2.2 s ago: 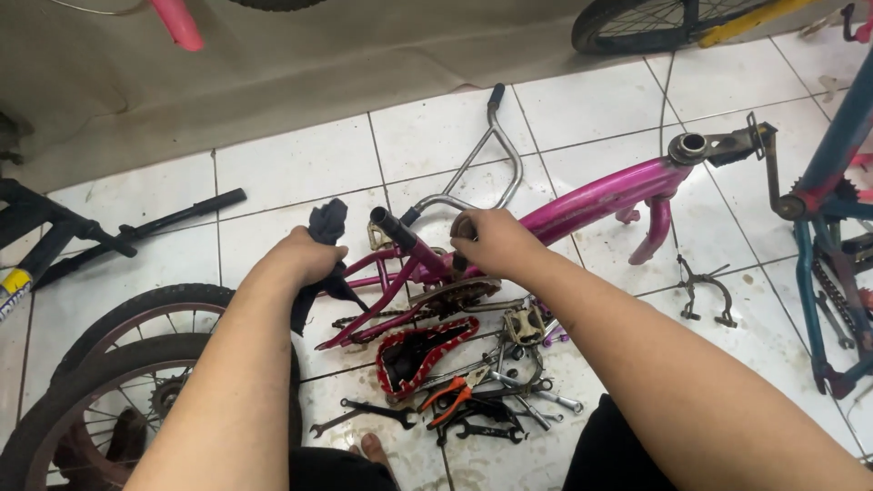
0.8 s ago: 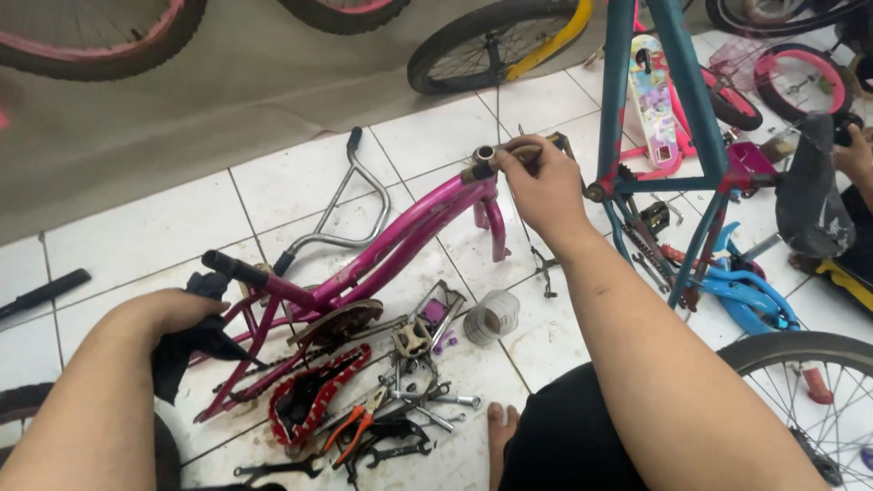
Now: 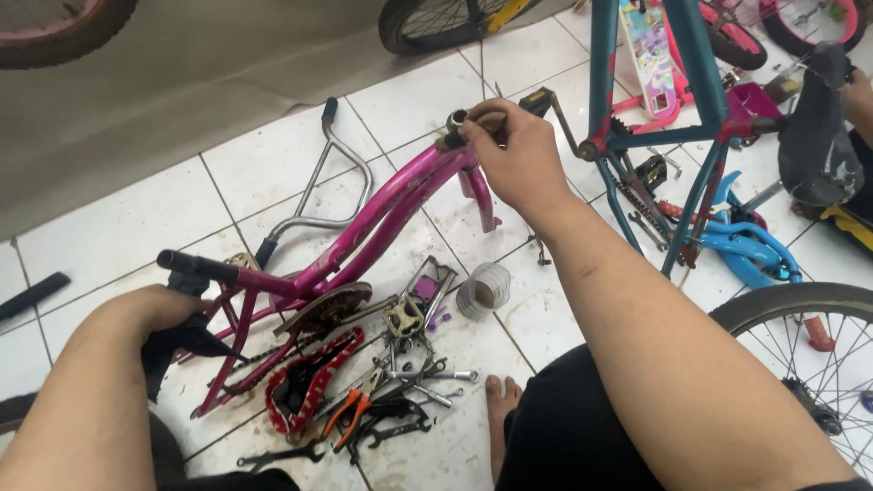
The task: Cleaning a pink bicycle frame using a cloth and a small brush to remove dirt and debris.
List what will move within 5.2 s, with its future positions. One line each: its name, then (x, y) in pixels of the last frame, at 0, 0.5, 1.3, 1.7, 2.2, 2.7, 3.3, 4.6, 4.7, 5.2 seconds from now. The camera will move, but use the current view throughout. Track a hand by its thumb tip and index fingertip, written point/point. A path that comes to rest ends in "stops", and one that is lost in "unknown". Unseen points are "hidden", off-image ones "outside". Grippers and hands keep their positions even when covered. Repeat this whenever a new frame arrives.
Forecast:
dark cloth rag: (180, 327) (182, 331) (195, 330) (164, 321) (143, 361) (156, 359) (153, 360) (154, 361) (155, 356) (168, 355)
small wooden-handled brush: (477, 128) (390, 177) (352, 197) (342, 214) (281, 253) (296, 240) (291, 262) (283, 322) (282, 319) (318, 272)
left hand: (215, 305)/(197, 331) (217, 303)/(202, 325) (216, 308)/(185, 311) (189, 296)/(154, 297) (175, 336)/(140, 337) (182, 331)/(152, 332) (179, 333)/(147, 330) (171, 335)/(143, 328) (178, 331)/(150, 325) (194, 330)/(165, 325)
right hand: (466, 127)/(466, 124) (380, 175)/(379, 176) (338, 196)/(347, 191) (329, 221)/(341, 218) (270, 255)/(279, 249) (281, 245)/(288, 241) (286, 273)/(279, 270) (319, 348)/(295, 352) (320, 342)/(293, 339) (311, 283)/(310, 276)

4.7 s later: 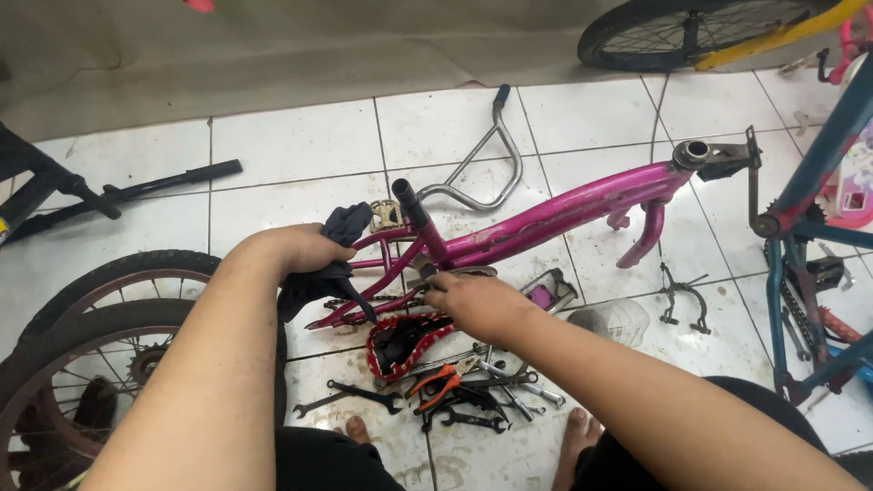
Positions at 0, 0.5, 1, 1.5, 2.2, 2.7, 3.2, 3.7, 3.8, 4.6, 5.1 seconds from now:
dark cloth rag: (327, 267) (335, 271) (355, 248) (334, 189) (406, 154) (412, 169) (413, 174) (413, 171) stops
small wooden-handled brush: (431, 278) (487, 250) (568, 203) (641, 191) (734, 170) (714, 168) (722, 176) (719, 169) (706, 173) (711, 179) (711, 193)
left hand: (358, 254)/(326, 238) (369, 258)/(336, 243) (403, 239)/(368, 227) (353, 174)/(314, 176) (406, 151)/(401, 143) (435, 195)/(414, 171) (408, 192)/(407, 170) (431, 185)/(408, 166) (436, 182)/(410, 165) (432, 190)/(412, 176) (436, 189)/(414, 174)
right hand: (458, 314)/(433, 300) (480, 258)/(476, 250) (565, 207)/(559, 201) (642, 181)/(630, 184) (731, 161)/(722, 160) (708, 160)/(704, 155) (718, 166)/(705, 167) (721, 159)/(711, 153) (708, 162)/(699, 157) (716, 166)/(713, 164) (699, 190)/(695, 180)

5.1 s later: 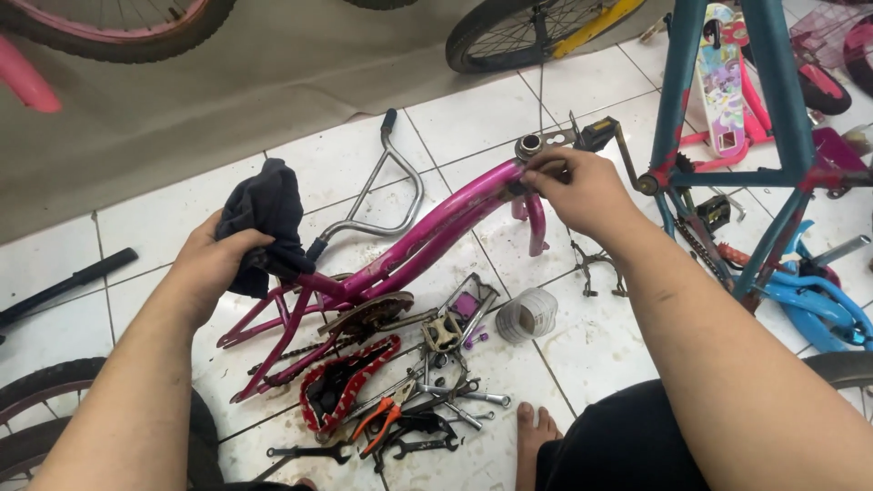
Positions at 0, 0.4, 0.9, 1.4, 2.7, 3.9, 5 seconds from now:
small wooden-handled brush: (543, 173) (541, 173) (494, 197) (480, 175) (595, 123) (609, 108) (593, 123)
left hand: (281, 237)/(266, 224) (282, 238)/(269, 220) (266, 238)/(265, 223) (285, 235)/(271, 213) (262, 228)/(260, 220) stops
right hand: (530, 173)/(529, 164) (528, 172)/(524, 162) (484, 200)/(480, 195) (466, 176)/(468, 171) (603, 103)/(604, 105) (615, 93)/(614, 95) (601, 107)/(604, 105)

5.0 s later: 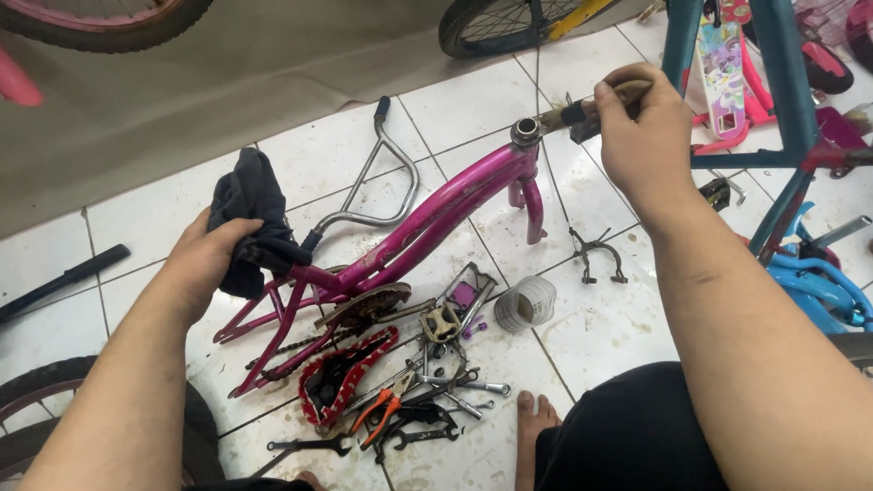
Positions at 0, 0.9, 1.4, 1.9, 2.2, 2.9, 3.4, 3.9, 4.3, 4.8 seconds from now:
small wooden-handled brush: (593, 105) (610, 95) (607, 90) (586, 99) (554, 125) (614, 96) (617, 131) (635, 79) (574, 108) (587, 104)
right hand: (602, 88)/(604, 86) (612, 77)/(613, 83) (613, 70)/(616, 73) (573, 97)/(575, 101) (547, 132)/(552, 135) (620, 74)/(624, 81) (654, 97)/(645, 108) (669, 59)/(674, 62) (588, 87)/(594, 91) (596, 79)/(604, 80)

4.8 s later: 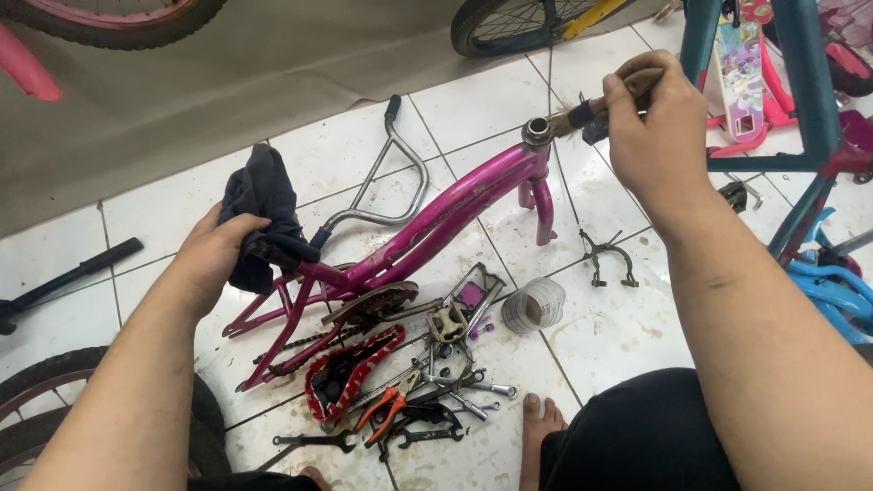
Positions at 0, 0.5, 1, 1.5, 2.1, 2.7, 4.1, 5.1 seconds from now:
small wooden-handled brush: (600, 104) (587, 106) (593, 125) (568, 149) (565, 155) (576, 155) (562, 158) (512, 183)
left hand: (262, 217)/(266, 210) (262, 218)/(266, 212) (263, 219)/(266, 215) (263, 221)/(266, 213) (284, 219)/(262, 200) stops
right hand: (610, 78)/(619, 79) (595, 82)/(600, 85) (606, 101)/(607, 103) (575, 130)/(576, 130) (561, 153)/(558, 145) (569, 152)/(566, 142) (555, 161)/(550, 149) (509, 200)/(500, 185)

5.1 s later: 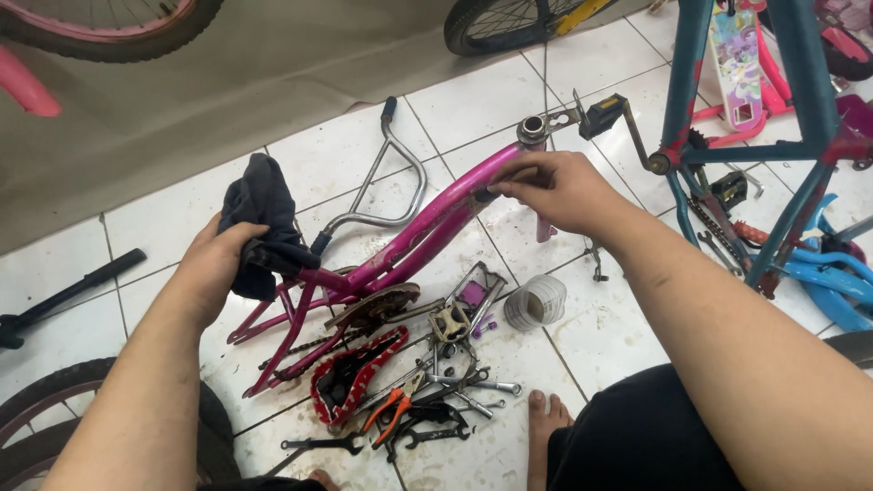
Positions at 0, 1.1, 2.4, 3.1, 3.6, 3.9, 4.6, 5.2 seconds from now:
small wooden-handled brush: (505, 181) (515, 181) (536, 152) (536, 152) (557, 139) (614, 87) (648, 66) (590, 92)
left hand: (278, 223)/(257, 207) (283, 220)/(261, 209) (281, 225)/(259, 211) (280, 224)/(258, 210) (279, 223)/(258, 210) (257, 226)/(261, 220) stops
right hand: (502, 198)/(493, 183) (510, 190)/(503, 176) (528, 151)/(520, 138) (530, 152)/(525, 134) (545, 126)/(544, 114) (625, 56)/(627, 46) (634, 51)/(625, 49) (581, 75)/(581, 72)

